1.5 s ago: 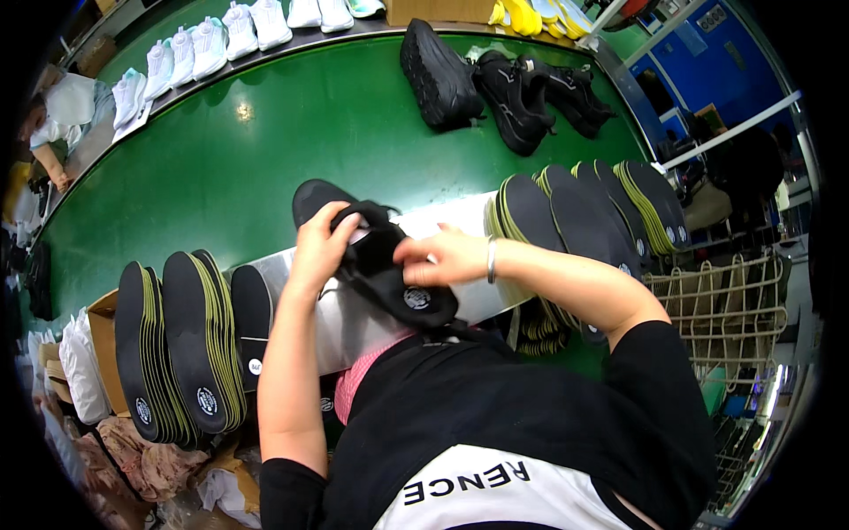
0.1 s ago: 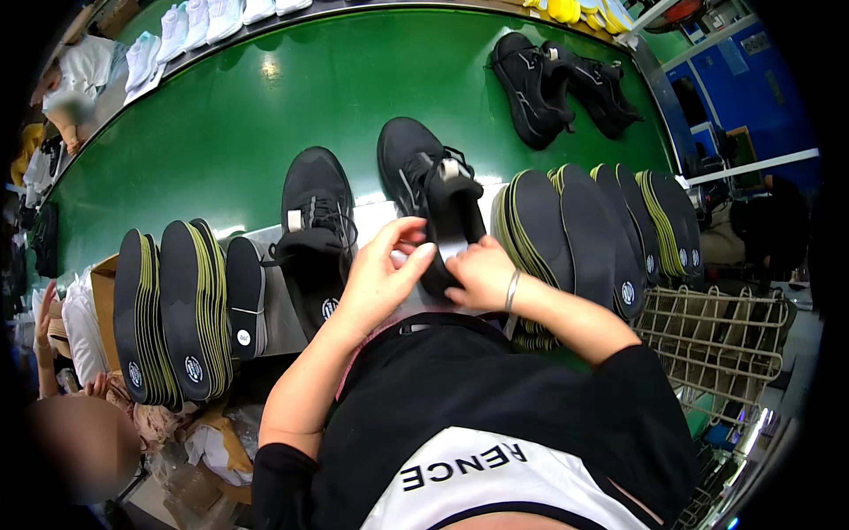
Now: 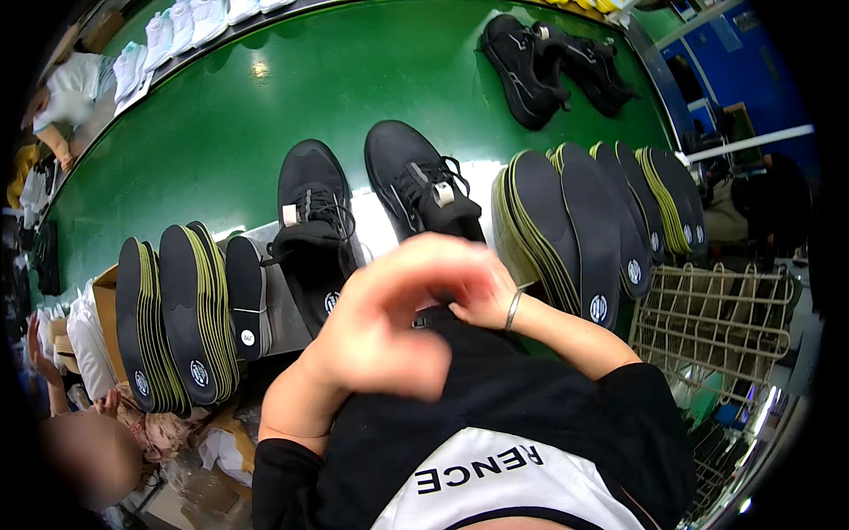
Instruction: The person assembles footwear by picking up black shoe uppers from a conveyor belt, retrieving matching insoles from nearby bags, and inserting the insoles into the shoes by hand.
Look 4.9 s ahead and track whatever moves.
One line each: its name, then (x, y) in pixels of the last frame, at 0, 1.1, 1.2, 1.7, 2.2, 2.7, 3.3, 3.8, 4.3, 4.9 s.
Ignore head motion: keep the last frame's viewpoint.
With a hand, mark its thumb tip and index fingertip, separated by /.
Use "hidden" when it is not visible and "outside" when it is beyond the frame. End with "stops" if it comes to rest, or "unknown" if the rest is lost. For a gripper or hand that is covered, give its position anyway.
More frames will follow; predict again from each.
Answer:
black sneaker: (424, 192) (434, 223) (436, 217) (432, 217) (436, 216) (447, 215) (399, 186) (433, 216) stops
black insole with yellow underside: (592, 232) (592, 232) (592, 232) (592, 232) (592, 232) (613, 219) (471, 261) (545, 319) (468, 240) (462, 235)
left hand: (452, 332)/(472, 255) (437, 214)/(428, 160) (426, 197)/(410, 152) (425, 179)/(410, 152) (422, 183)/(410, 152) (447, 208)/(425, 164) (476, 207)/(479, 187) (454, 204)/(451, 179) (450, 184)/(442, 180) (449, 187)/(442, 181)
right hand: (458, 302)/(463, 287) (455, 213)/(452, 181) (450, 192)/(444, 182) (448, 169)/(436, 173) (460, 191)/(464, 174) (573, 242)/(610, 222) (484, 277)/(479, 261) (563, 318)/(564, 327) (482, 264)/(493, 241) (488, 257)/(494, 250)

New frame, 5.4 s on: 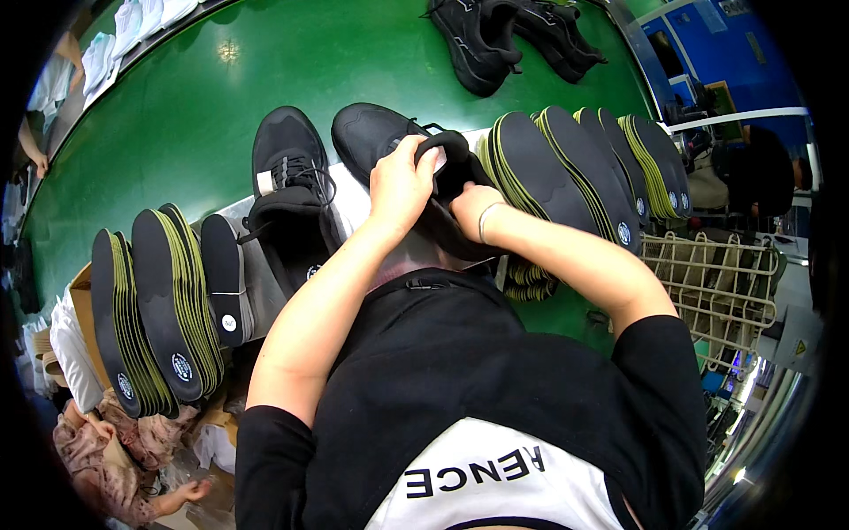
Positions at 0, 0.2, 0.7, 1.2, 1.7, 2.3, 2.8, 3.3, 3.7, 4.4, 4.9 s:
black sneaker: (292, 196) (292, 196) (292, 196) (292, 196) (297, 206) (250, 145) (172, 106) (172, 130) stops
black sneaker: (419, 180) (417, 181) (419, 182) (419, 182) (400, 177) (337, 142) (237, 84) (223, 87) stops
black sneaker: (474, 42) (474, 42) (474, 42) (474, 42) (474, 42) (474, 42) (474, 42) (440, 69) (420, 152) (410, 169) (407, 163)
black insole with yellow underside: (454, 192) (449, 196) (454, 203) (456, 205) (422, 209) hidden hidden hidden hidden hidden hidden
left hand: (434, 150)/(424, 143) (433, 150)/(423, 143) (431, 150)/(422, 142) (429, 143)/(422, 141) (341, 255)/(306, 253) (289, 152)/(272, 167) (200, 101)/(178, 99) (367, 133)/(355, 121) (415, 183)/(410, 134) (396, 119)/(395, 119) (379, 128)/(376, 123)
right hand: (463, 222)/(464, 213) (470, 230)/(465, 213) (490, 251)/(493, 242) (498, 255)/(495, 246) (434, 274)/(436, 262) (443, 168)/(439, 150) (488, 86)/(499, 59) (435, 149)/(450, 139) (454, 262)/(458, 236) (415, 117)/(409, 124) (410, 127)/(407, 127)

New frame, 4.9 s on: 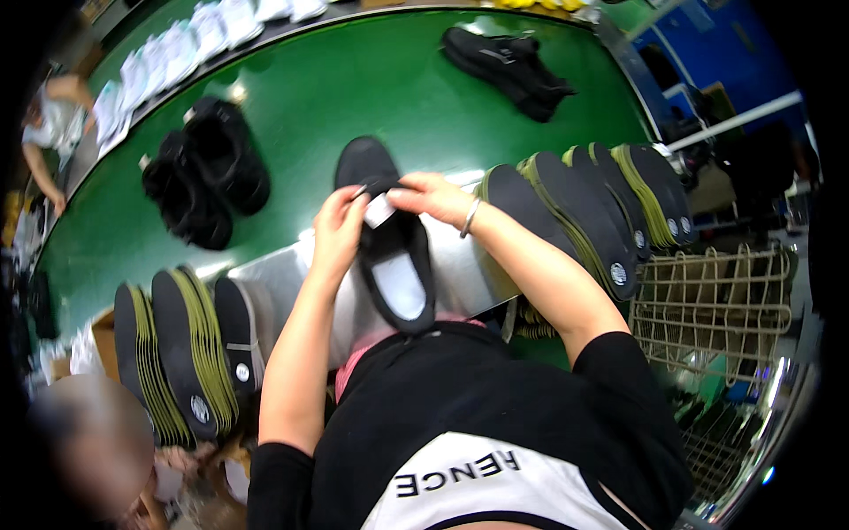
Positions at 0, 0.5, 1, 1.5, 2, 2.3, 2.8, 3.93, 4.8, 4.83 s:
black sneaker: (387, 236) (368, 228) (342, 245) (300, 277) stops
black sneaker: (507, 72) (502, 68) (500, 73) (418, 215) (416, 234) (414, 238) (414, 240) (407, 244) (536, 299) (536, 299)
left hand: (364, 199)/(363, 192) (366, 275)/(328, 238) (328, 293)/(301, 263) (290, 324)/(256, 294) (411, 226)/(400, 193) (398, 201)/(382, 182) (396, 202)/(381, 181) (401, 276)/(361, 237) (540, 378)/(533, 370) (542, 373)/(534, 366)
right hand: (393, 197)/(393, 193) (551, 109)/(555, 84) (511, 87)/(516, 82) (428, 292)/(440, 276) (426, 227)/(433, 198) (415, 189)/(411, 201) (415, 188)/(406, 197) (483, 382)/(485, 373) (556, 411)/(552, 413) (558, 410)/(554, 412)

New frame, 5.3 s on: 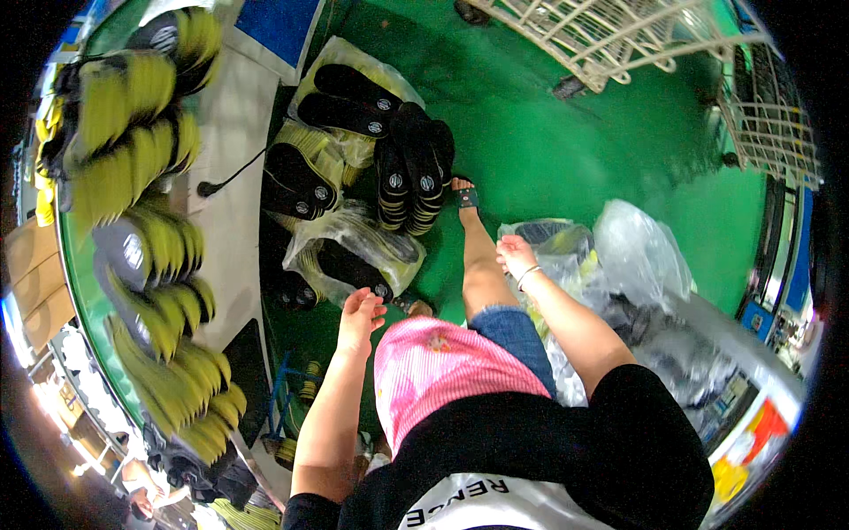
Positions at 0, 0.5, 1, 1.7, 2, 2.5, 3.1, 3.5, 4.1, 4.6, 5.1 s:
black insole with yellow underside: (358, 87) (358, 87) (358, 87) (358, 87) (358, 87) (363, 91) (377, 96) (438, 241) (414, 376) outside (205, 507)
black insole with yellow underside: hidden hidden hidden hidden hidden hidden (377, 106) (448, 250) (439, 419) (271, 523) (178, 476)
bundle of black insoles: (418, 162) (417, 173) (437, 184) (432, 175) (432, 175) (432, 175) (432, 175) (432, 175) (432, 175) hidden hidden
left hand: (371, 294)/(368, 289) (403, 175)/(387, 177) (422, 176)/(410, 171) (361, 120)/(332, 131) (355, 120)/(330, 132) (385, 98)/(346, 108) (386, 113)/(352, 121) (458, 296)/(412, 265) (427, 406)/(387, 365) outside/(232, 506) (238, 515)/(217, 490)
right hand: (494, 239)/(498, 237) (454, 158)/(461, 158) (432, 181)/(442, 182) (460, 216)/(471, 207) (452, 248)/(457, 237) (442, 264)/(443, 257) (427, 286)/(426, 286) (447, 272)/(431, 265) (480, 382)/(458, 348) (341, 493)/(297, 456) (181, 456)/(157, 428)

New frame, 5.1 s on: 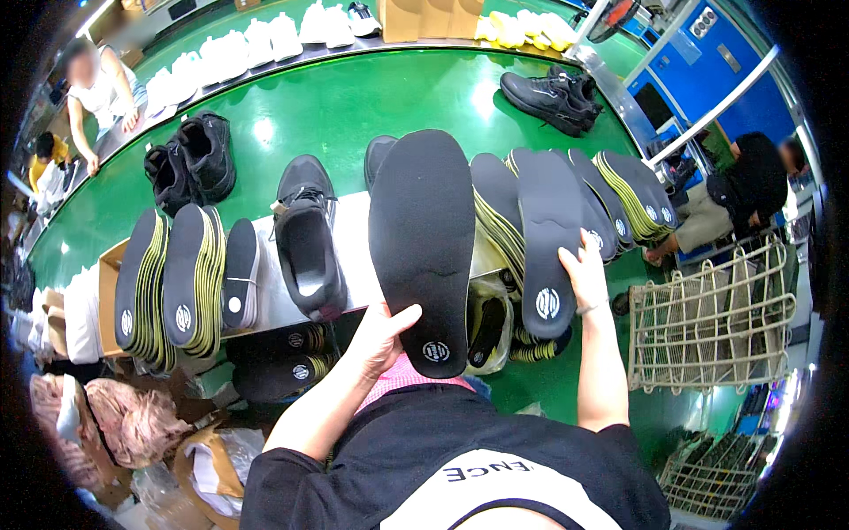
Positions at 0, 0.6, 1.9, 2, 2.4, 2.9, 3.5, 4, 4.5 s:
black sneaker: (308, 238) (308, 238) (338, 256) (343, 257) (339, 253) (343, 253) stops
black insole with yellow underside: (423, 252) (432, 246) (411, 268) (392, 265) (383, 278) (375, 263) (380, 262) (376, 261) (379, 274)
black insole with yellow underside: (549, 241) (503, 225) stops
left hand: (423, 312)/(416, 270) (429, 330)/(426, 282) (327, 214)/(323, 219) (329, 217)/(330, 218) stops
right hand: (564, 251)/(574, 229) (408, 277)/(435, 248) (412, 289)/(423, 280) (383, 281)/(396, 273) (382, 321)/(396, 276) (363, 283)/(376, 280) (383, 298)/(384, 290) (385, 294)/(386, 290) (402, 325)/(405, 316)

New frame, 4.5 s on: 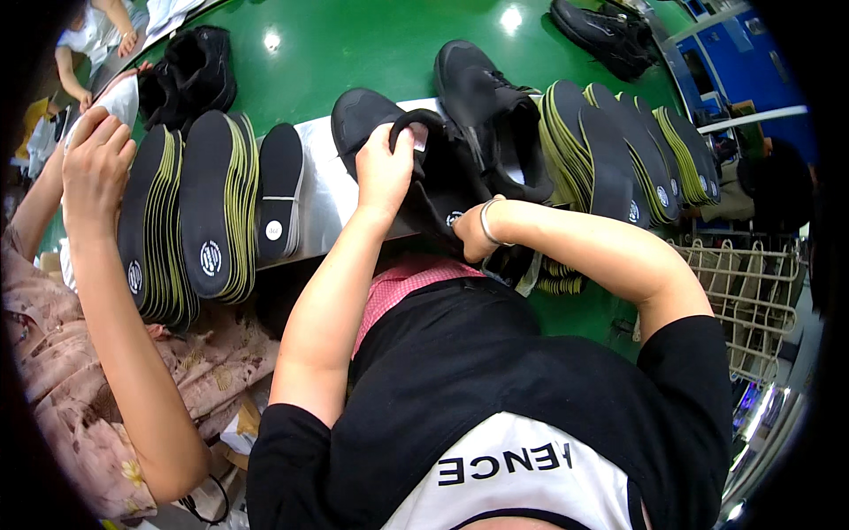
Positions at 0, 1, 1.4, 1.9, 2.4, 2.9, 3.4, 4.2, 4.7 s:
black sneaker: (411, 170) (377, 140) (367, 121) stops
black sneaker: (494, 122) (494, 122) (496, 125) (501, 124) (489, 146) (488, 148) (482, 145) (489, 150) (487, 150)
black insole with yellow underside: (444, 192) (393, 174) (376, 142) stops
black insole with yellow underside: (609, 166) (609, 166) (607, 184) (626, 163) (591, 237) (529, 183) (523, 175) (504, 172) (512, 167)
left hand: (407, 129)/(408, 127) (410, 87)/(401, 65) (494, 158)/(457, 102) (499, 89)/(486, 70) (507, 103)/(496, 98) (499, 109)/(493, 107) (497, 109)/(496, 103) (487, 110)/(483, 101) (490, 109)/(485, 102)
right hand: (479, 255)/(476, 243) (436, 163)/(422, 150) (589, 161)/(622, 159) (627, 151)/(620, 163) (576, 218)/(574, 234) (528, 234)/(546, 192) (539, 203)/(547, 208) (517, 213)/(513, 203) (523, 216)/(521, 215)

